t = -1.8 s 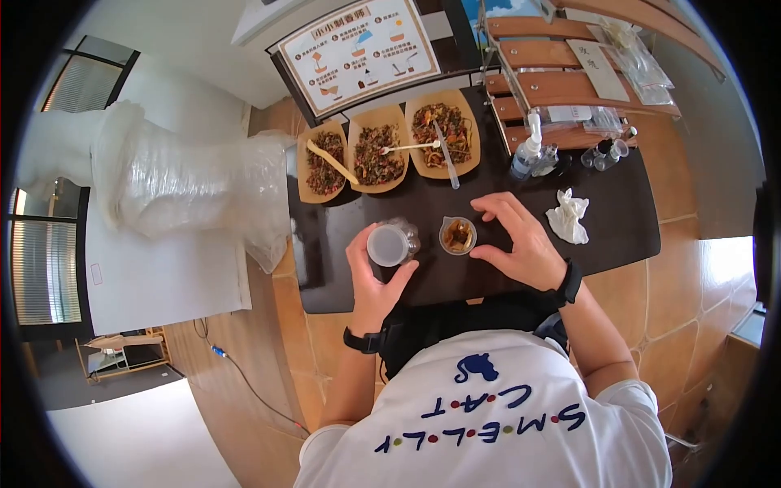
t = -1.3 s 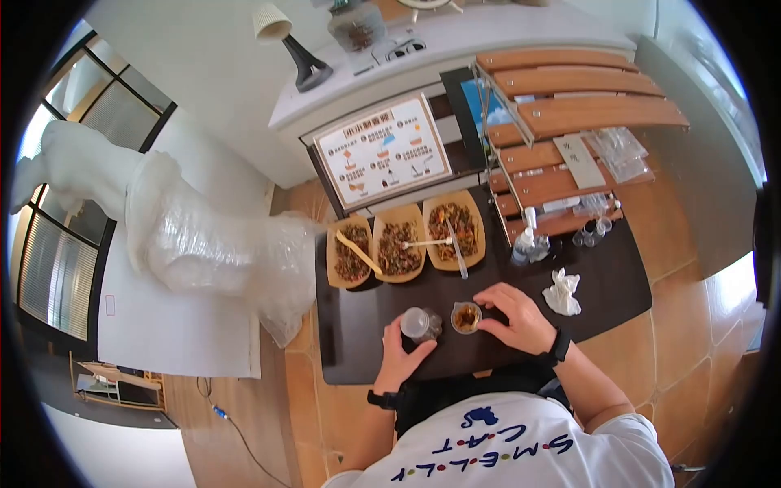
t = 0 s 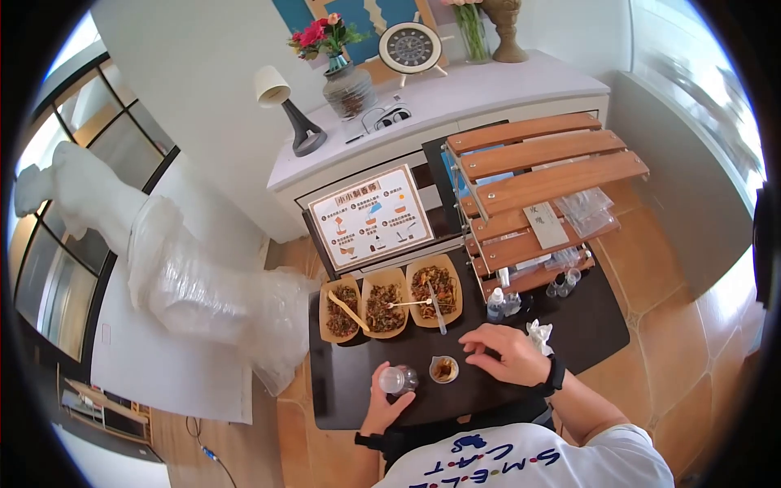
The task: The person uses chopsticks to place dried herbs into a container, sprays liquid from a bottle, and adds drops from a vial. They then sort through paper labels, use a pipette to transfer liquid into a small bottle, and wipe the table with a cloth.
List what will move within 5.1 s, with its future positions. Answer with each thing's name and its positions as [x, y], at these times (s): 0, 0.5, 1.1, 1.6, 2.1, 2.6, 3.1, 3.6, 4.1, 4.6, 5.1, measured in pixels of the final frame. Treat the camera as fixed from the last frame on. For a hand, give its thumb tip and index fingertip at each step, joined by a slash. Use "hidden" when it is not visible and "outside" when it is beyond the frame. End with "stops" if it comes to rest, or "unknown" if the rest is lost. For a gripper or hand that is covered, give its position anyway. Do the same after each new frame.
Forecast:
small clear glass jar: [399, 379] [403, 379] [397, 383] [406, 393] [412, 397] [418, 402] [416, 399] [411, 374] [427, 371] [433, 369] [437, 368]
round translucent jar lid: [392, 379] [395, 379] [388, 382] [412, 385] [421, 389] [428, 393] [471, 372] [477, 353] [480, 355] stops
left hand: [413, 395]/[390, 367] [416, 394]/[396, 365] [414, 398]/[391, 369] [430, 401]/[403, 371] [440, 409]/[410, 373] [443, 415]/[413, 374] [423, 425]/[420, 382] [421, 391]/[405, 355] [425, 388]/[416, 353] [426, 388]/[432, 350] [431, 387]/[437, 347]
right hand: [471, 360]/[466, 343] [472, 354]/[465, 343] [443, 376]/[437, 356] [399, 399]/[421, 372] [417, 406]/[416, 380] [440, 404]/[412, 385] [468, 381]/[453, 366] [479, 371]/[473, 339] [483, 373]/[476, 341] stops

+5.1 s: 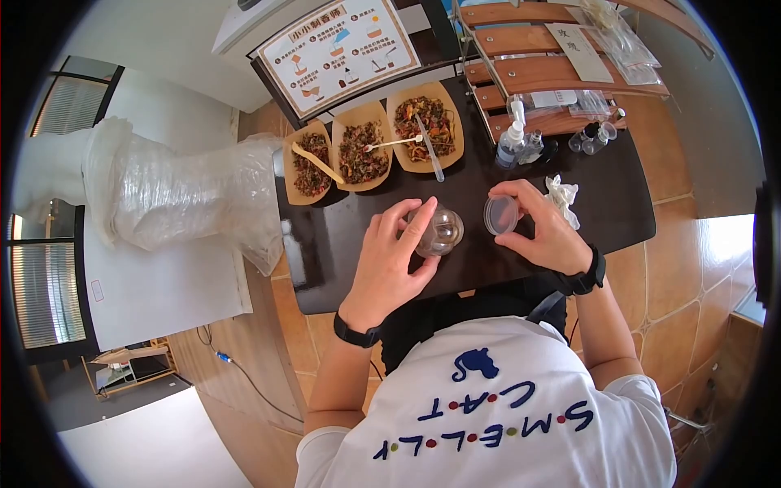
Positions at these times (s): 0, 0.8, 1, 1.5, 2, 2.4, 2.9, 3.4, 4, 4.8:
small clear glass jar: [436, 231] [433, 229] [433, 229] [434, 227] [433, 225] [433, 224] [441, 226] [445, 229] [443, 229] [411, 239]
left hand: [427, 257]/[435, 201] [444, 260]/[416, 197] [446, 260]/[418, 197] [451, 256]/[420, 195] [451, 254]/[418, 194] [454, 253]/[416, 194] [460, 256]/[427, 195] [461, 256]/[430, 197] [458, 253]/[427, 195] [430, 266]/[394, 211]
right hand: [503, 241]/[497, 194] [508, 237]/[504, 190] [509, 236]/[505, 189] [512, 234]/[508, 186] [514, 233]/[507, 186] [510, 233]/[507, 187] [508, 236]/[506, 190] [507, 239]/[505, 192] [506, 239]/[504, 193] [494, 248]/[481, 197]

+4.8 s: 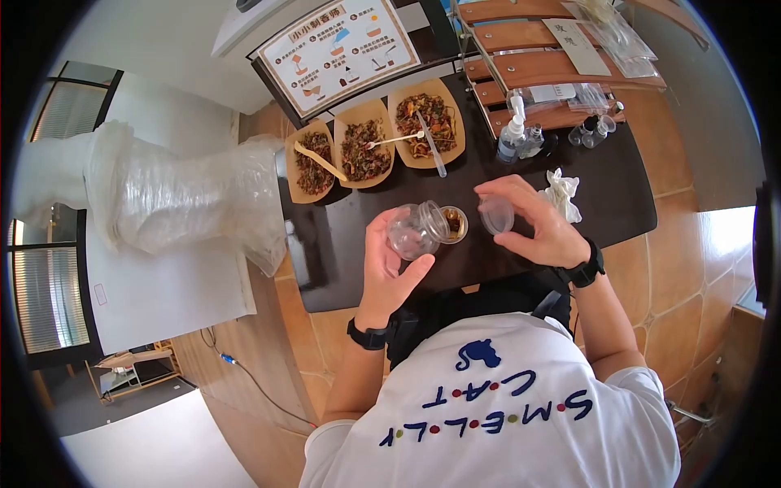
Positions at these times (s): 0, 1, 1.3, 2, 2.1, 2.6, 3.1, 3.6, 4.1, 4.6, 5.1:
small clear glass jar: [416, 231] [391, 261] [380, 275] [365, 237] [375, 238] stops
round translucent jar lid: [495, 215] [403, 250] [378, 272] [358, 236] [357, 237] [366, 235] [325, 236] [333, 239] [341, 241] stops
left hand: [434, 259]/[397, 206] [416, 286]/[376, 230] [414, 283]/[380, 238] [391, 259]/[341, 227] [389, 262]/[331, 231] [386, 246]/[352, 220] [344, 239]/[312, 225] [374, 255]/[340, 230] [454, 246]/[430, 205] [454, 251]/[423, 209] [455, 253]/[425, 209]
right hand: [498, 241]/[483, 190] [426, 263]/[383, 240] [404, 280]/[361, 260] [471, 230]/[455, 200] [472, 232]/[459, 200] [463, 248]/[450, 215] [466, 244]/[454, 213] [461, 237]/[447, 214] [455, 232]/[441, 217] [453, 235]/[445, 226] [461, 230]/[454, 223]

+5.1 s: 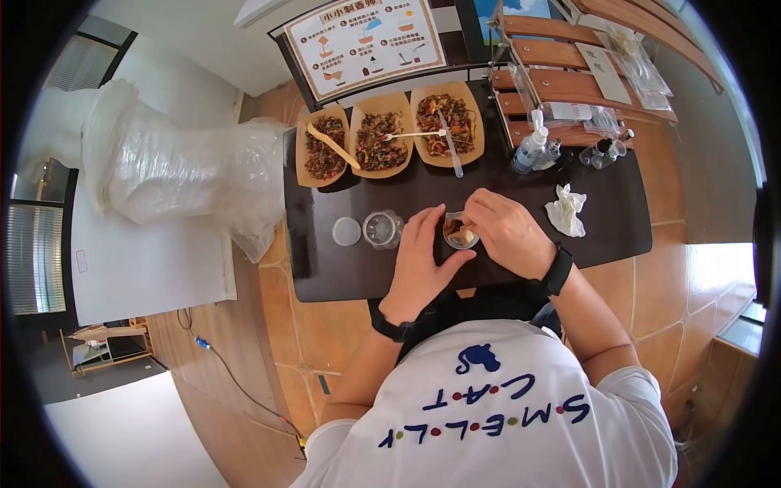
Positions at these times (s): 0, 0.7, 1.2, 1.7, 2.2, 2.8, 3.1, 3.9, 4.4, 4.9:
clump of dried herb slices: [459, 231] [429, 244] [367, 233] [382, 231] stops
small black-capped dropper: [603, 145] [603, 145] [603, 145] [603, 145] [603, 145] [591, 157] [583, 166] [471, 223] stops
left hand: [467, 252]/[443, 206] [440, 248]/[436, 225] [362, 236]/[357, 230] [375, 234]/[368, 227] [367, 243]/[355, 226] [372, 253]/[365, 235] [363, 255]/[354, 239] [384, 264]/[380, 251] stops
right hand: [478, 230]/[473, 222] [456, 250]/[449, 240] [489, 226]/[483, 207] [535, 213]/[533, 192] [577, 178]/[584, 156] [566, 163]/[574, 153] [575, 178]/[582, 159] [481, 224]/[483, 216] stops

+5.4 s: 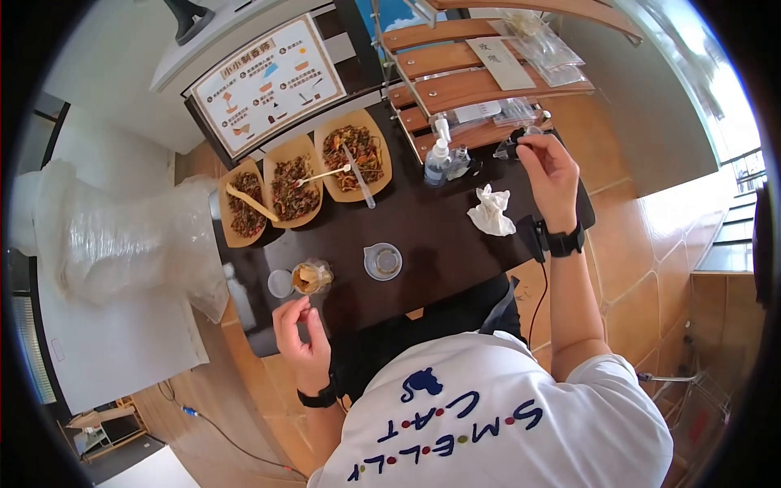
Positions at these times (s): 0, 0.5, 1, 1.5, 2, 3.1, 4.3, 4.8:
clear plastic pipette: [360, 178] [360, 178] [360, 178] [360, 178] [360, 178] [374, 204] [371, 260] [370, 257]
left hand: [312, 311]/[306, 300] [311, 312]/[305, 302] [303, 311]/[296, 299] [314, 309]/[313, 301] [316, 307]/[316, 301] [317, 307]/[304, 285] [339, 295]/[334, 270] [327, 296]/[319, 282]
right hand: [516, 150]/[517, 145] [489, 154]/[493, 147] [506, 159]/[506, 144] [503, 170]/[502, 162] [441, 194]/[433, 184] [441, 203]/[433, 187] [422, 238]/[413, 224] [423, 230]/[413, 217]

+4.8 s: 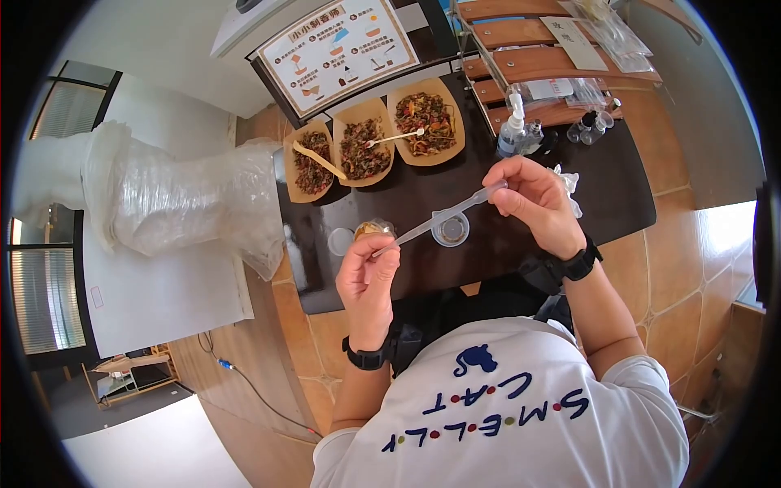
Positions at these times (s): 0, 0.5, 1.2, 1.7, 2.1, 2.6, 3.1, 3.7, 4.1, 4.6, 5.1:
clear plastic pipette: [439, 218] [439, 219] [441, 220] [452, 207] [428, 218] [440, 217] stops
left hand: [392, 253]/[385, 238] [393, 255]/[389, 242] [398, 256]/[393, 246] [419, 260]/[416, 249] [421, 268]/[423, 264] [423, 274]/[433, 277] [432, 273]/[443, 272] unknown
right hand: [498, 195]/[488, 182] [495, 194]/[485, 182] [496, 196]/[487, 183] [484, 176]/[472, 162] [470, 176]/[453, 163] [466, 176]/[446, 160] [460, 177]/[436, 160] [458, 178]/[440, 165] stops

